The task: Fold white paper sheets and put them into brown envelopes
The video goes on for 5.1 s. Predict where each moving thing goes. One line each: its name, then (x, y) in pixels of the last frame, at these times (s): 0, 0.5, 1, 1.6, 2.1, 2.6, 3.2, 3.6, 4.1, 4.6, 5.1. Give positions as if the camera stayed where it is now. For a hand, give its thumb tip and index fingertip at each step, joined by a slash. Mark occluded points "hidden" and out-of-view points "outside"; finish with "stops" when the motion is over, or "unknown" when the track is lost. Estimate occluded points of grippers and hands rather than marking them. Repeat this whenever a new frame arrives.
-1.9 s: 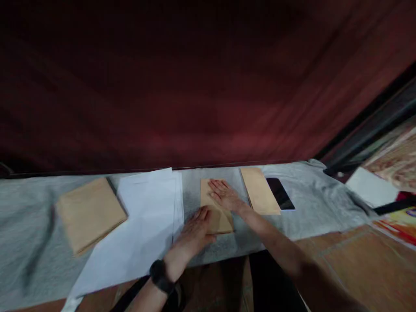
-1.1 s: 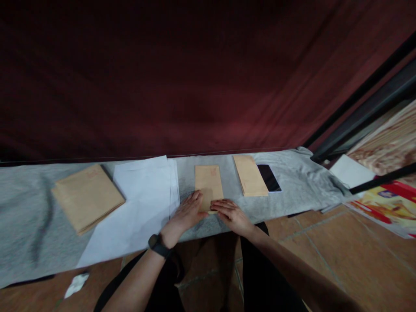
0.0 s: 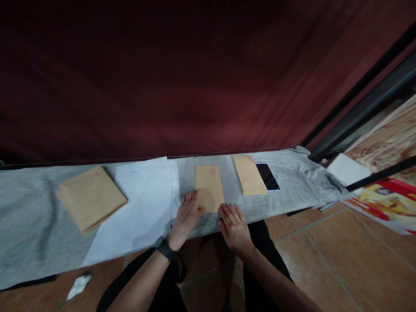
brown paper envelope: (209, 188) (210, 186) (218, 170) (210, 182) stops
left hand: (201, 209)/(198, 192) (206, 205)/(196, 184) (212, 190)/(208, 183) (207, 201)/(205, 187) (214, 191)/(217, 182) (217, 169)/(217, 162) (220, 193)/(222, 183) (225, 216)/(227, 199) (228, 218)/(227, 203) (227, 220)/(227, 202) (223, 223)/(221, 203)
right hand: (221, 223)/(217, 209) (216, 217)/(215, 207) (225, 195)/(224, 200) (219, 208)/(214, 198) (216, 213)/(214, 198) (216, 213)/(214, 198) (226, 204)/(222, 197) (228, 202)/(221, 196) (212, 184)/(211, 174) (213, 179)/(212, 170) (227, 217)/(224, 201)

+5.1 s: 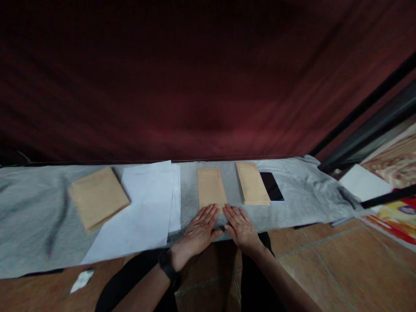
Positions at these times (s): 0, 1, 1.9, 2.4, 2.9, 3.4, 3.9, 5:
left hand: (221, 233)/(221, 212) (212, 234)/(207, 213) (216, 228)/(210, 211) (220, 225)/(217, 209) (222, 227)/(222, 212) (222, 227)/(222, 211) (222, 225)/(221, 210) (208, 194)/(204, 184)
right hand: (226, 227)/(223, 210) (227, 228)/(227, 212) (224, 226)/(224, 210) (221, 216)/(219, 204) (220, 198)/(220, 189) (217, 185)/(220, 177) (217, 183)/(218, 175) (225, 223)/(222, 209)

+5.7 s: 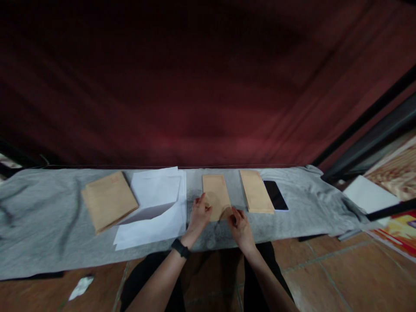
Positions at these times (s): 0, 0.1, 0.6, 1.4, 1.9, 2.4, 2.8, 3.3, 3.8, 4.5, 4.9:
left hand: (209, 209)/(207, 194) (209, 208)/(206, 194) (212, 211)/(211, 202) (211, 217)/(210, 211) (215, 216)/(213, 210) (211, 210)/(216, 202) (226, 207)/(231, 198) (226, 197)/(229, 188) (226, 188)/(228, 180) (226, 199)/(230, 191) (227, 215)/(231, 206)

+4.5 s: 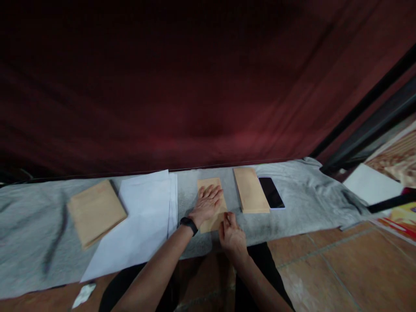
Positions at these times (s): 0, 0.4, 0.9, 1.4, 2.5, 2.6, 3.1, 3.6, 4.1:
left hand: (219, 201)/(224, 192) (219, 219)/(224, 208) (219, 240)/(223, 221) (217, 255)/(222, 229) (213, 247)/(216, 231) stops
right hand: (223, 224)/(222, 217) (223, 225)/(222, 216) (222, 227)/(222, 217) (223, 233)/(221, 219) (220, 245)/(217, 228) (221, 245)/(218, 228) (225, 244)/(224, 227) stops

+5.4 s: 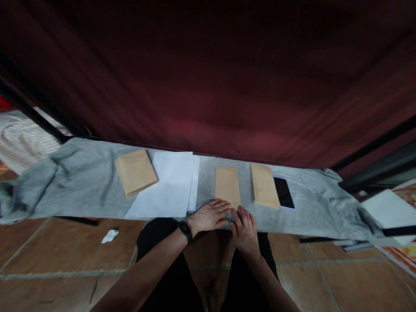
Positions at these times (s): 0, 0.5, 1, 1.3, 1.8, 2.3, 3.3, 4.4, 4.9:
left hand: (228, 223)/(233, 212) (225, 213)/(227, 209) (228, 207)/(232, 201) (235, 197)/(237, 187) (240, 183)/(238, 174) (238, 186)/(239, 177) (230, 212)/(236, 203) (225, 223)/(230, 212) (227, 219)/(230, 214)

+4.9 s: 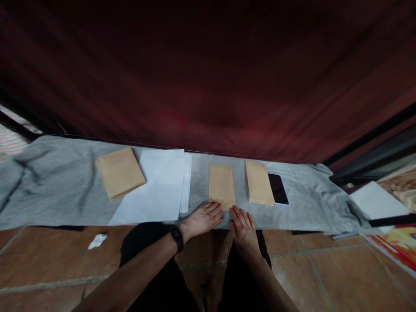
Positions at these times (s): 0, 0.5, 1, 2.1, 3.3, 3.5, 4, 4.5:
left hand: (221, 220)/(224, 214) (222, 221)/(226, 212) (222, 219)/(224, 212) (230, 187)/(230, 178) (220, 210)/(224, 200) (219, 208)/(223, 201) (214, 208)/(222, 200) (219, 209)/(225, 200)
right hand: (233, 223)/(231, 210) (231, 221)/(228, 209) (232, 222)/(229, 209) (232, 223)/(230, 209) (236, 207)/(232, 205) (236, 206)/(233, 204) (234, 203)/(234, 202) (231, 204)/(231, 207)

